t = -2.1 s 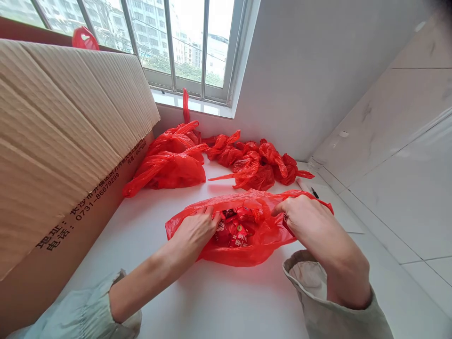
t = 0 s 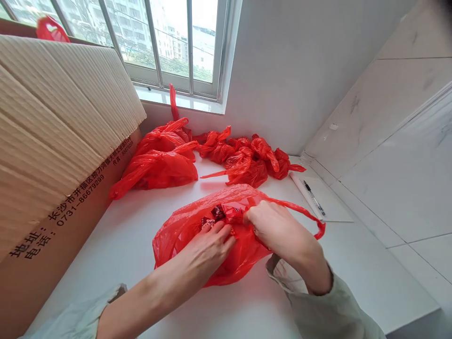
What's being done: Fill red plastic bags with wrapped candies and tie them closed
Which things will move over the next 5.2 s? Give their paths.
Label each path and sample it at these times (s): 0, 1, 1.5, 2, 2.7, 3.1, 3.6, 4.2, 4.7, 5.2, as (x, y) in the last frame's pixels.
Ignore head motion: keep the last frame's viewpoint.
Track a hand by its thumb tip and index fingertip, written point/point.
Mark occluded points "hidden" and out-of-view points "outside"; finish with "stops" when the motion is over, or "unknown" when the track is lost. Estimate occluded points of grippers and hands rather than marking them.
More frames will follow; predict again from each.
red plastic bag with loop handles: (212, 234) (208, 232) (220, 231) (212, 238) (215, 236) (210, 247) (210, 247) (210, 247) (210, 247) (210, 240)
dark red candy packet with white emblem: hidden (288, 217) (278, 206) (269, 198) hidden hidden hidden hidden hidden hidden
red candy packet with green dots: (230, 235) (230, 235) (230, 235) (230, 235) (230, 226) (233, 208) (222, 217) (228, 192) (241, 200) (219, 237)
right hand: (267, 226)/(255, 235) (272, 196)/(276, 196) (273, 182)/(274, 178) (212, 231)/(211, 233) (231, 225)/(243, 225) (230, 212)/(243, 214) (224, 200)/(227, 221) (229, 195)/(225, 193) (244, 203)/(237, 200) (230, 220)/(222, 230)

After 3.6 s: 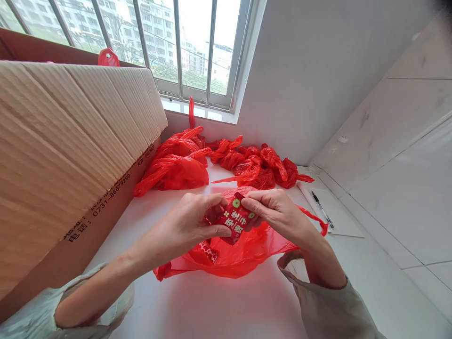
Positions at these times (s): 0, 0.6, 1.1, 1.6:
red candy packet with green dots: (237, 217) (242, 194) (253, 204) (230, 237)
left hand: (235, 227)/(236, 223) (219, 204)/(222, 201) (202, 218)/(210, 219) (191, 227)/(217, 207)
right hand: (240, 201)/(241, 221) (244, 197)/(240, 195) (256, 206)/(249, 203) (241, 222)/(233, 231)

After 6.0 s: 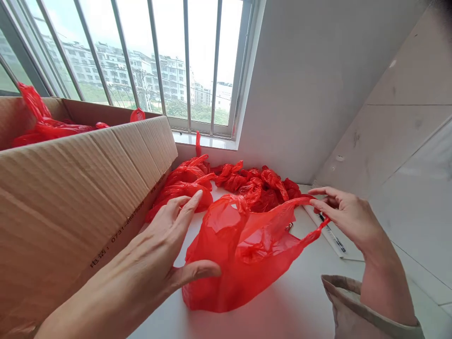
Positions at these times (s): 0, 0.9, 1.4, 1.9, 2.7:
red plastic bag with loop handles: (240, 254) (249, 270) (224, 290) (232, 278) (240, 273)
left hand: (206, 268)/(203, 199) (245, 236)/(231, 207) unknown
right hand: (311, 197)/(309, 194) (328, 197)/(330, 174) (235, 274)/(214, 259) (270, 240)/(254, 217) (263, 237)/(251, 216)

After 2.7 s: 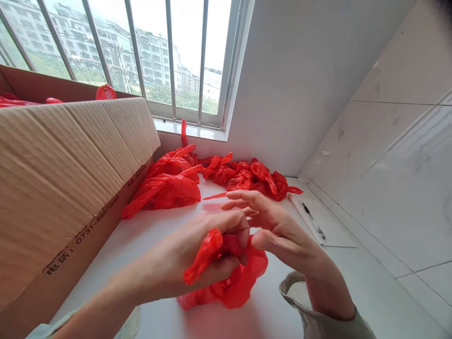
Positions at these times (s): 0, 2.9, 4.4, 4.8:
red plastic bag with loop handles: (226, 268) (154, 215) stops
red plastic bag with long tail: (240, 181) (240, 181) (225, 257) (219, 262)
right hand: (251, 235)/(238, 212) (165, 207)/(152, 188) (240, 262)/(246, 254) (230, 248)/(229, 248)

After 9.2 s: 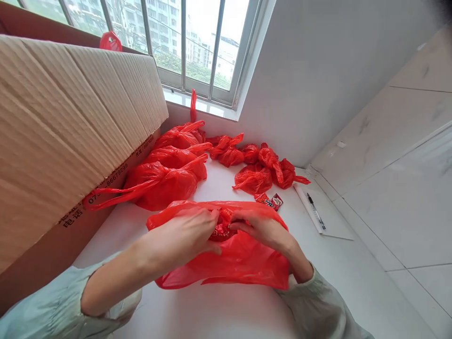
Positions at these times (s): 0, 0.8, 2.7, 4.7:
red plastic bag with long tail: (226, 250) (230, 228) (231, 249) (225, 243)
dark red floral candy packet: (220, 232) (246, 200) (241, 244) (241, 244)
left hand: (219, 239)/(212, 240) (224, 216)/(218, 220) (181, 270)/(225, 266) (172, 246)/(206, 232)
right hand: (232, 224)/(232, 232) (255, 200)/(265, 212) (242, 219)/(231, 223) (248, 219)/(237, 221)

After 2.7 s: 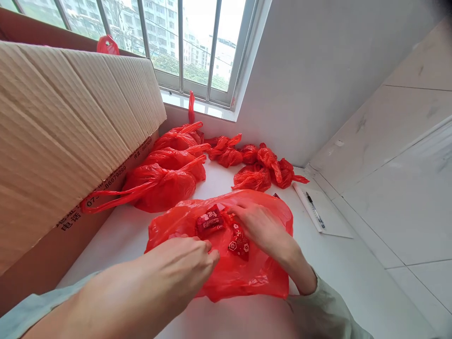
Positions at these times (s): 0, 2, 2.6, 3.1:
red plastic bag with long tail: (230, 250) (223, 244) (224, 246) (219, 243)
left hand: (179, 272)/(224, 267) (170, 248)/(204, 233) (159, 272)/(208, 247) (180, 244)/(195, 244)
right hand: (241, 219)/(229, 224) (247, 219)/(235, 221) (241, 222)/(237, 222) (241, 237)/(237, 237)

